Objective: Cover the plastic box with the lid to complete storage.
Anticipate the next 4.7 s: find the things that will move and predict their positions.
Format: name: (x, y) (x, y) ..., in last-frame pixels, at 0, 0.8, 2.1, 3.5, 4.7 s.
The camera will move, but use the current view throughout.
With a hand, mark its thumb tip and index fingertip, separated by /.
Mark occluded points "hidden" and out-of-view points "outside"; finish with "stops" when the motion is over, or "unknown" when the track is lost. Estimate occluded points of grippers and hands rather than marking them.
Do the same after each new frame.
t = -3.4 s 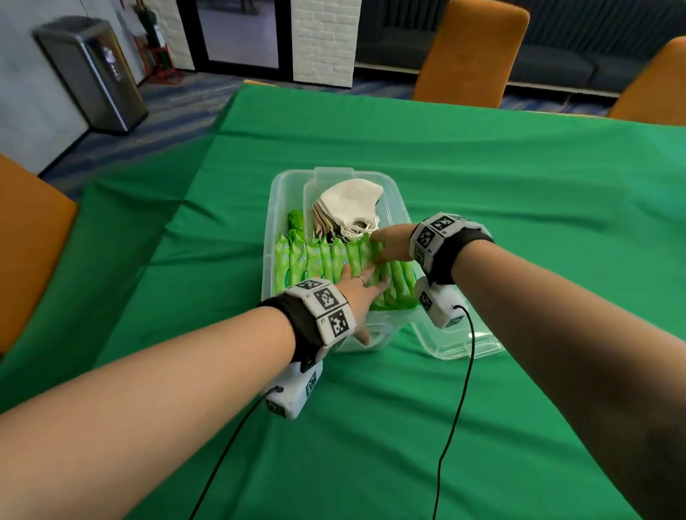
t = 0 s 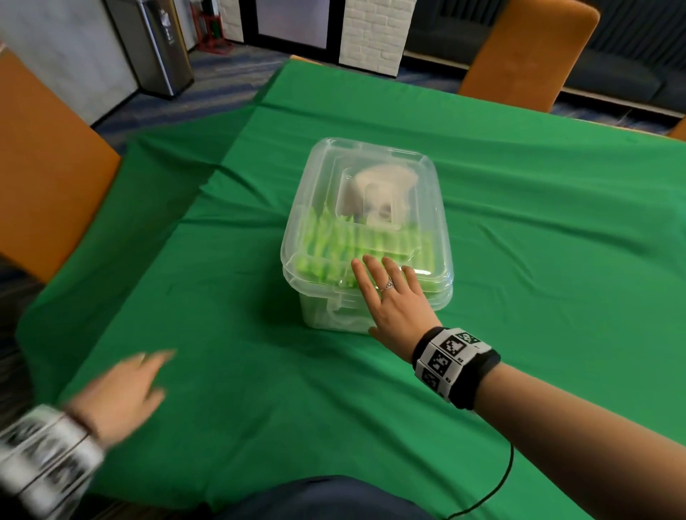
clear plastic lid: hidden (370, 221) (372, 225) (367, 242) (369, 220)

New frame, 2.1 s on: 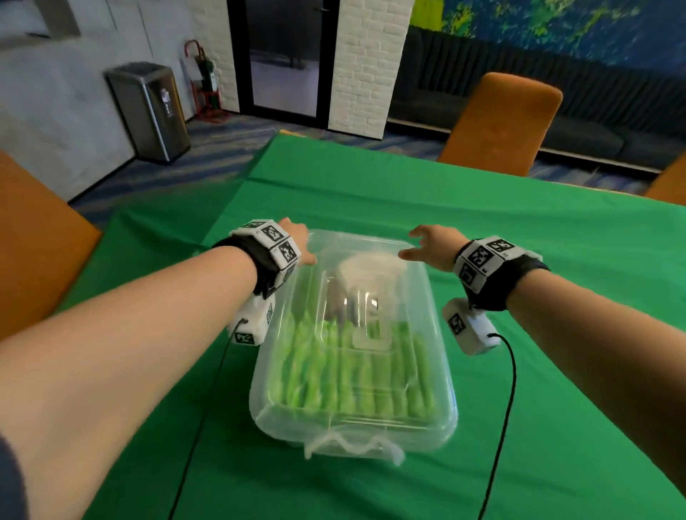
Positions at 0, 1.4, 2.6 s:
clear plastic lid: (356, 335) (353, 351) (346, 327)
left hand: (316, 257)/(299, 235) (330, 272)/(309, 234) (280, 316)/(264, 281)
right hand: (396, 253)/(409, 236) (340, 250)/(365, 237) (410, 337)/(429, 292)

